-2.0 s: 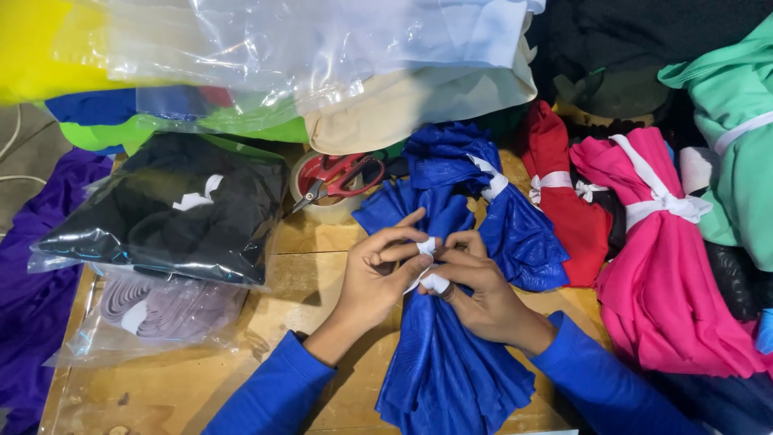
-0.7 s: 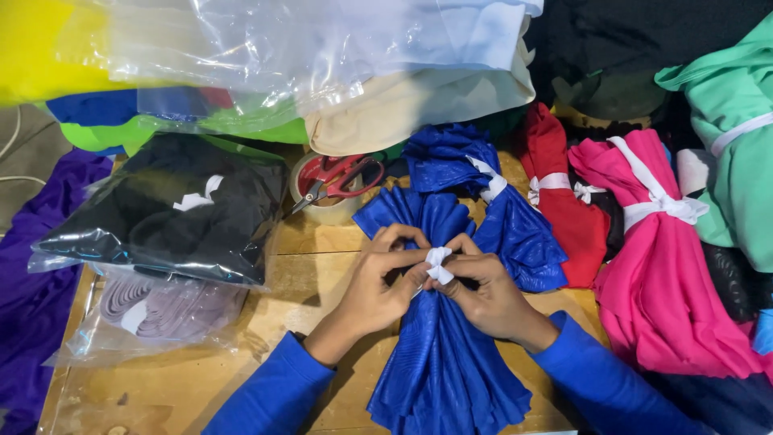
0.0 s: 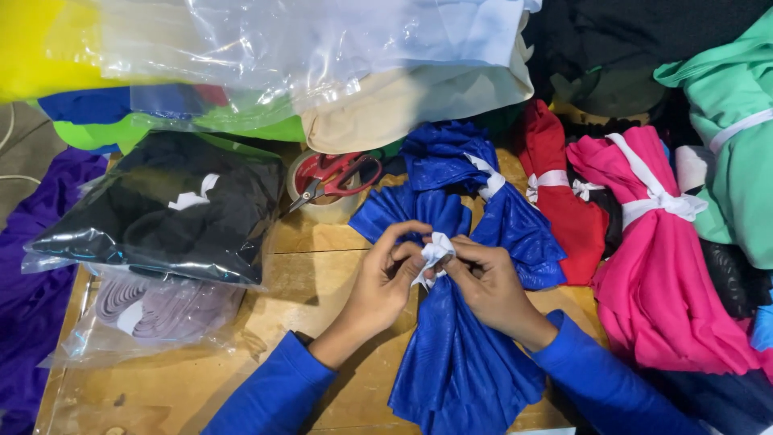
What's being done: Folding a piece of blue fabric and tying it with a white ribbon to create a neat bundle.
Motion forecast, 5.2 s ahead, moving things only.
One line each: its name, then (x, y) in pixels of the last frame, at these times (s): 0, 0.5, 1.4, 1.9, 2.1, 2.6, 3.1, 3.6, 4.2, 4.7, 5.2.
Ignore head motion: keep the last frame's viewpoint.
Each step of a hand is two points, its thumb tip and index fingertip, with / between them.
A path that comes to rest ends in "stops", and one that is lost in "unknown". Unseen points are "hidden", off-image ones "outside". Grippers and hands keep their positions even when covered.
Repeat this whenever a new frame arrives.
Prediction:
white ribbon: (435, 255) (436, 266) (433, 267) (430, 266) (431, 267) (438, 271) (434, 273) (434, 266) (437, 269) (434, 278) (432, 265)
left hand: (423, 253)/(431, 226) (439, 268)/(436, 256) (447, 273)/(429, 263) (441, 271)/(430, 259) (443, 275)/(430, 264) (447, 278)/(427, 274) (450, 280)/(436, 268) (426, 253)/(435, 245) (394, 236)/(413, 239) (403, 245)/(431, 245) (438, 279)/(442, 267)
right hand: (440, 255)/(423, 256) (434, 281)/(435, 293) (438, 254)/(433, 259) (444, 263)/(436, 256) (447, 256)/(437, 251) (447, 254)/(443, 254) (445, 257)/(442, 255) (464, 238)/(446, 224) (476, 244)/(459, 254) (469, 238)/(460, 276) (444, 253)/(432, 249)

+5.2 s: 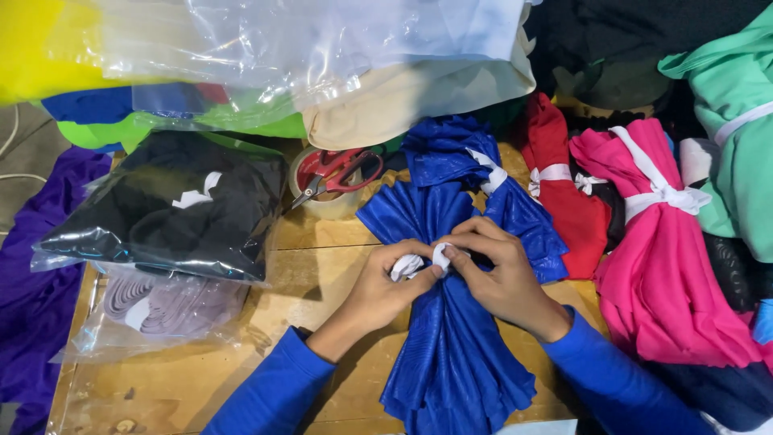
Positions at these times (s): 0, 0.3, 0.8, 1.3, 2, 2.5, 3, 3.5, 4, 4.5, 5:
shiny blue pleated fabric bundle: (442, 302) (440, 301) (444, 299) (448, 296) (440, 303) (435, 304) (425, 304) (427, 303) (436, 298) (444, 305) (445, 302)
left hand: (440, 274)/(444, 262) (440, 265)/(444, 253) (417, 261)/(414, 244) (404, 244)/(417, 256) (413, 251)/(425, 254) (427, 259)/(431, 243) (437, 258)/(436, 241) (434, 257)/(442, 251) (431, 243)/(438, 240) (447, 268)/(441, 248) (438, 264)/(437, 233)
right hand: (446, 248)/(434, 245) (447, 262)/(446, 273) (442, 256)/(443, 265) (449, 245)/(436, 241) (444, 269)/(433, 285) (440, 277)/(435, 294) (425, 287)/(417, 290) (427, 278)/(425, 289) (443, 249)/(428, 252) (439, 264)/(416, 250) (455, 240)/(447, 230)

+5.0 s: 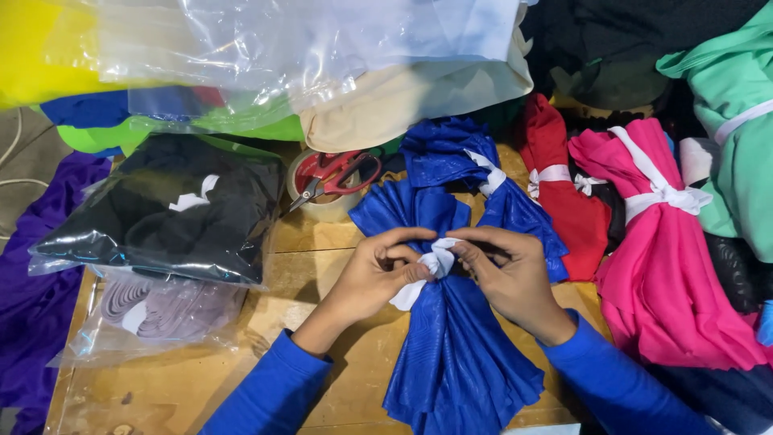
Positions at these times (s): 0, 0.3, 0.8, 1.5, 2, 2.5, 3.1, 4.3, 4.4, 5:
shiny blue pleated fabric bundle: (443, 304) (451, 324) (438, 300) stops
white ribbon: (435, 262) (439, 288) (423, 258) (428, 259) (422, 261) (420, 268) (429, 267) (434, 262) stops
left hand: (436, 266)/(436, 234) (443, 298)/(451, 288) (431, 255)/(433, 244) (436, 270)/(430, 252) (432, 269)/(431, 229) (439, 282)/(429, 262) (437, 282)/(430, 269) (438, 273)/(441, 254) (438, 274)/(441, 255) (436, 266)/(440, 250)
right hand: (453, 242)/(445, 231) (448, 251)/(439, 241) (442, 265)/(433, 254) (430, 278)/(428, 269) (428, 271)/(425, 266) (437, 263)/(430, 278) (437, 257)/(436, 249) (445, 245)/(443, 248) (445, 245)/(443, 249) (452, 242)/(448, 249)

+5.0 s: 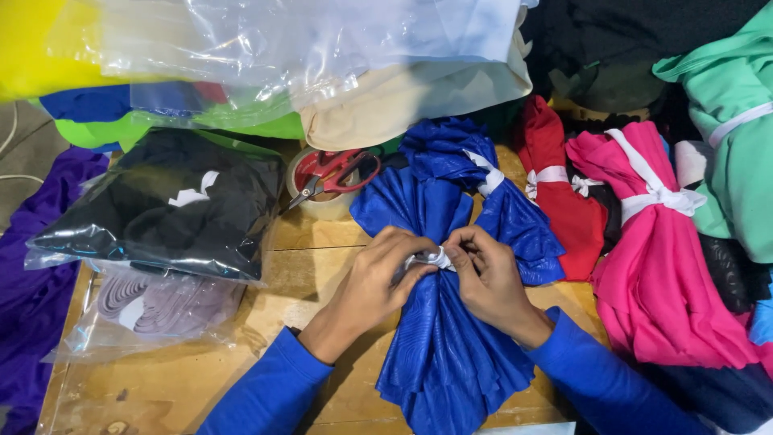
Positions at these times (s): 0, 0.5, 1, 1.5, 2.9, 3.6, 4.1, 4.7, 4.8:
shiny blue pleated fabric bundle: (437, 297) (436, 298) (433, 298) (435, 300) (446, 309) (447, 315) (446, 309) (448, 302) (447, 301)
white ribbon: (435, 259) (429, 258) (424, 257) (438, 259) (436, 268) (433, 276) (426, 270) stops
left hand: (434, 265)/(438, 250) (436, 261)/(431, 252) (430, 262)/(421, 245) (437, 261)/(430, 258) (431, 267)/(434, 260) (424, 262)/(431, 259) (434, 273)/(430, 253) (387, 254)/(407, 253) (386, 254)/(406, 257)
right hand: (450, 242)/(446, 249) (440, 245)/(438, 247) (429, 268)/(431, 254) (443, 263)/(436, 254) (440, 274)/(438, 270) (444, 271)/(432, 274) (440, 269)/(435, 269) (446, 242)/(434, 244) (450, 238)/(438, 245)

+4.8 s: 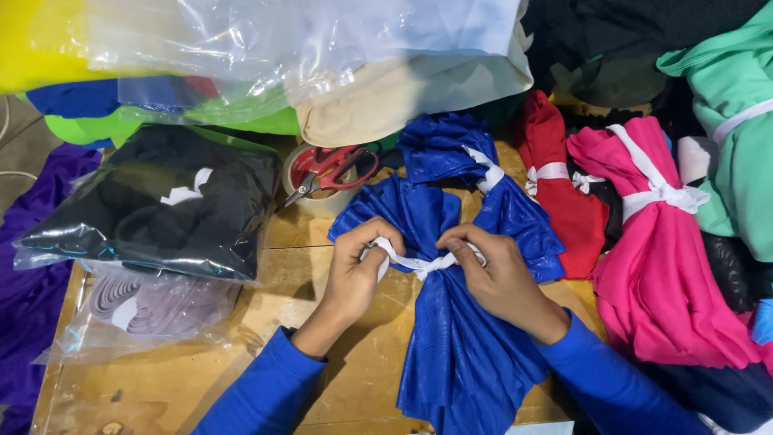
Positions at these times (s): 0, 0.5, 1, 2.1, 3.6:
shiny blue pleated fabric bundle: (447, 301) (449, 302) (446, 303) (452, 309) (492, 289)
white ribbon: (423, 266) (425, 270) (422, 274) (427, 242) (535, 188)
left hand: (385, 253)/(405, 256) (385, 243)/(392, 239) (391, 246)/(408, 245) (421, 272)/(404, 185) (369, 108)/(362, 85)
right hand: (449, 237)/(438, 243) (444, 248)/(481, 278) (456, 236)/(490, 272) (421, 285)/(431, 206) (402, 89)/(382, 49)

